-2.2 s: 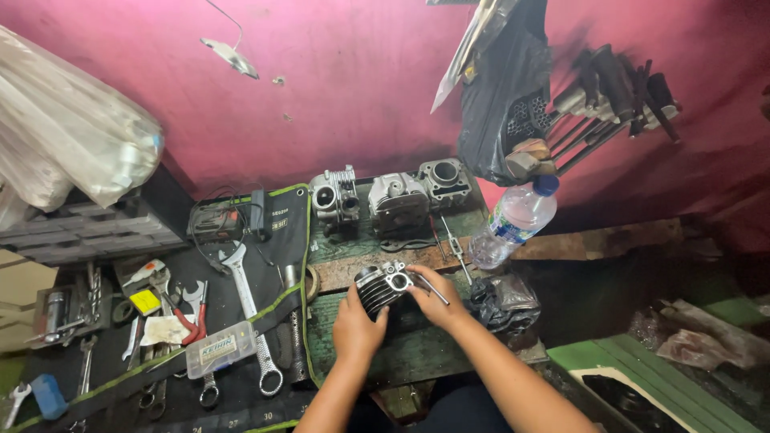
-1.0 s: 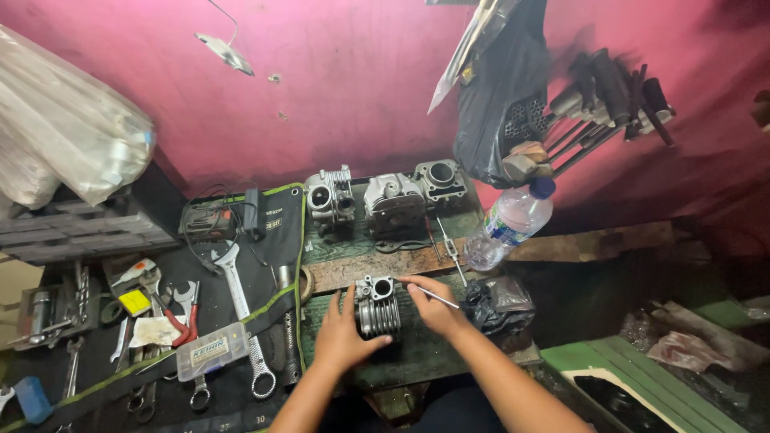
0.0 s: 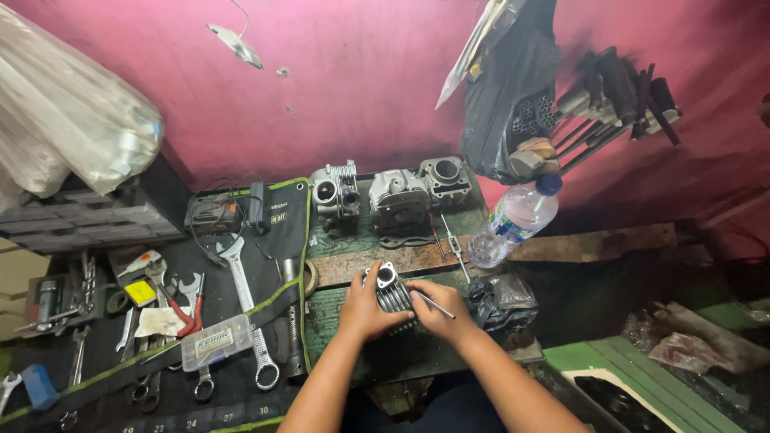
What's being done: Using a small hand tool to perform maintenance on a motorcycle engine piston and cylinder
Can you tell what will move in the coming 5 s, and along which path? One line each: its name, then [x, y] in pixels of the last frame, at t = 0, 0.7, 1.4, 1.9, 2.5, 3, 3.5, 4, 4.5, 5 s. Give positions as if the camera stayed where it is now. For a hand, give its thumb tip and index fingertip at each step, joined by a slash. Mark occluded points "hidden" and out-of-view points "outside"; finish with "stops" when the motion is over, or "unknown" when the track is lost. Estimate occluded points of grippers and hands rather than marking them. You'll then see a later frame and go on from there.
thin metal scraper tool: [432, 303] [420, 291] [414, 281] [410, 277] [409, 274] [403, 274] [402, 275] [404, 279] [417, 271] [421, 268]
right hand: [415, 292]/[406, 285] [407, 288]/[401, 287] [405, 285]/[399, 286] [402, 280]/[395, 278] [401, 280]/[395, 279] [397, 281]/[393, 282] [395, 283]/[395, 284] [398, 284]/[396, 286] [401, 277]/[395, 275] [402, 276]/[396, 276]

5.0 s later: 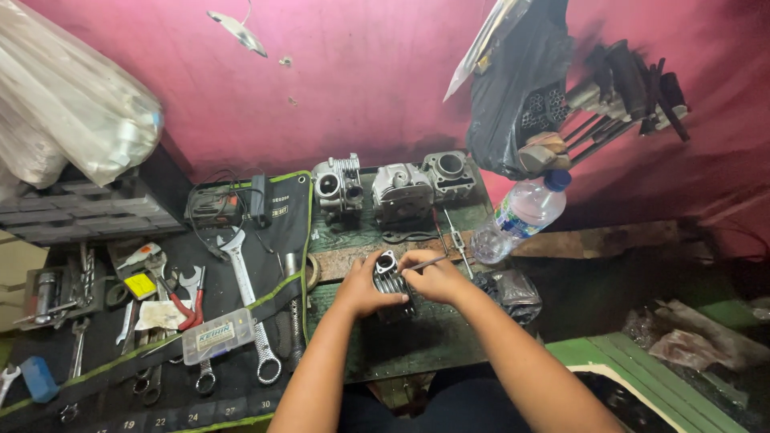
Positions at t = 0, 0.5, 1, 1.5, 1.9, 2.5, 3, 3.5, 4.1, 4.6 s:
thin metal scraper tool: [423, 263] [422, 261] [409, 257] [414, 247] [404, 253] [398, 259] [405, 270] [401, 260] [414, 280] [406, 263]

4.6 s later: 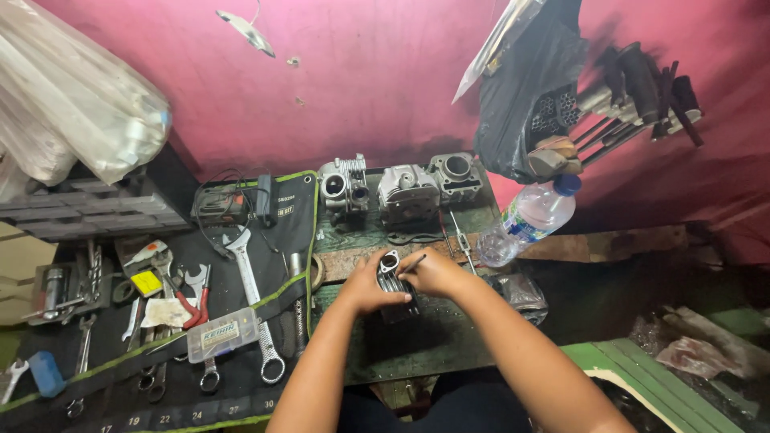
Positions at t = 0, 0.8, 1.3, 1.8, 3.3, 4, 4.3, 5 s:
thin metal scraper tool: [411, 265] [413, 281] [409, 257] [450, 275] [403, 282] [415, 308] [413, 298] [412, 286]
right hand: [403, 278]/[396, 277] [403, 278]/[395, 281] [402, 268]/[399, 272] [423, 268]/[415, 265] [396, 282]/[393, 279] [402, 298]/[395, 295] [399, 292]/[395, 292] [398, 282]/[393, 280]

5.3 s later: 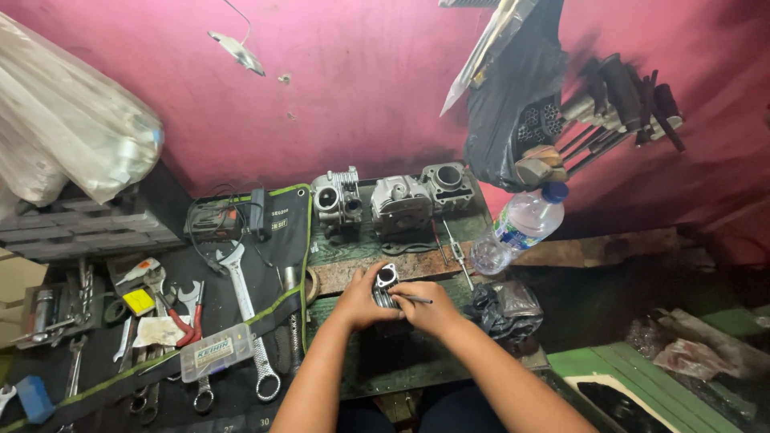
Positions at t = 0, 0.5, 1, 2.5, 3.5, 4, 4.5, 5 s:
thin metal scraper tool: [413, 300] [418, 304] [420, 306] [405, 286] [396, 258] [410, 308] [433, 286] [421, 297]
left hand: [403, 318]/[388, 264] [402, 321]/[389, 267] [406, 325]/[384, 267] [406, 327]/[378, 261] [401, 318]/[373, 256] [397, 312]/[374, 257] [402, 324]/[381, 258] [399, 328]/[384, 258]
right hand: [394, 294]/[389, 292] [396, 299]/[391, 297] [398, 304]/[394, 300] [393, 291]/[388, 292] [386, 275]/[383, 277] [394, 293]/[381, 289] [409, 283]/[406, 279] [402, 291]/[396, 292]

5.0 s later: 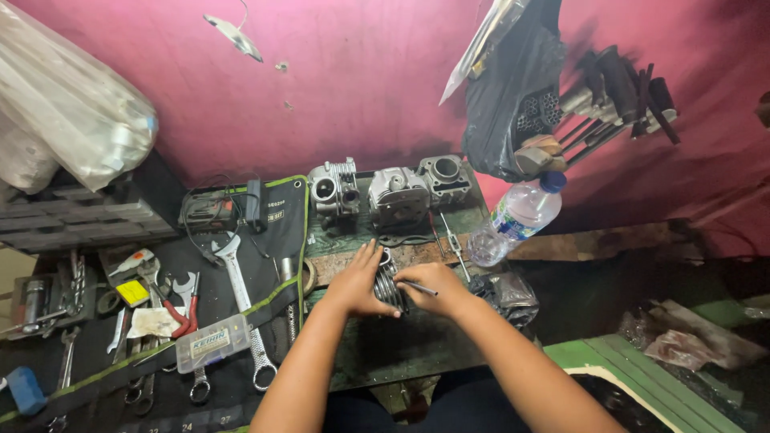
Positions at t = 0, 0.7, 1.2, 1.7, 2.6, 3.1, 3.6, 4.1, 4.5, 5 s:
thin metal scraper tool: [419, 287] [415, 278] [412, 282] [411, 302] [427, 285] [421, 274] [417, 283] [421, 308] [429, 294] [430, 313]
right hand: [400, 282]/[394, 282] [404, 292]/[402, 292] [402, 294]/[402, 294] [397, 296]/[396, 296] [405, 279]/[403, 279] [405, 280]/[405, 281] [405, 293]/[406, 294] [400, 299]/[398, 295] [407, 288]/[406, 288] [409, 306]/[408, 306]

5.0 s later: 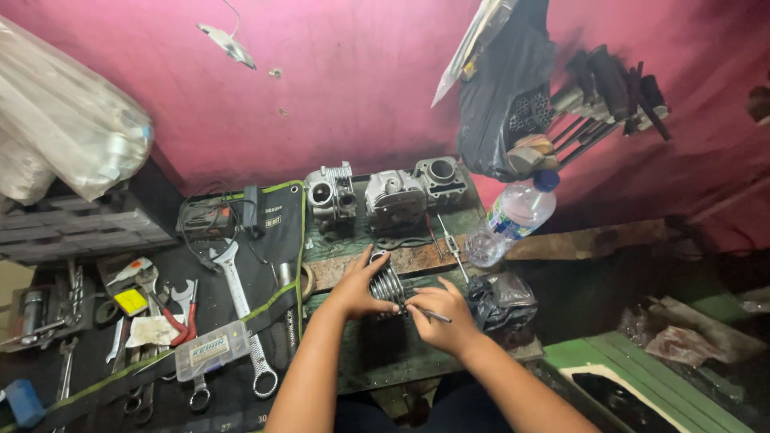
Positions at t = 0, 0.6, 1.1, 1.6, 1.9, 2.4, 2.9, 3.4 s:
thin metal scraper tool: [430, 314] [433, 317] [425, 325] [420, 332] [425, 326] [423, 337] [420, 336] [424, 330]
right hand: [408, 308]/[408, 307] [404, 300]/[400, 298] [401, 314]/[400, 312] [399, 314]/[395, 311] [405, 313]/[399, 311] [406, 317]/[397, 314] [403, 315]/[394, 308] [396, 306]/[390, 299]

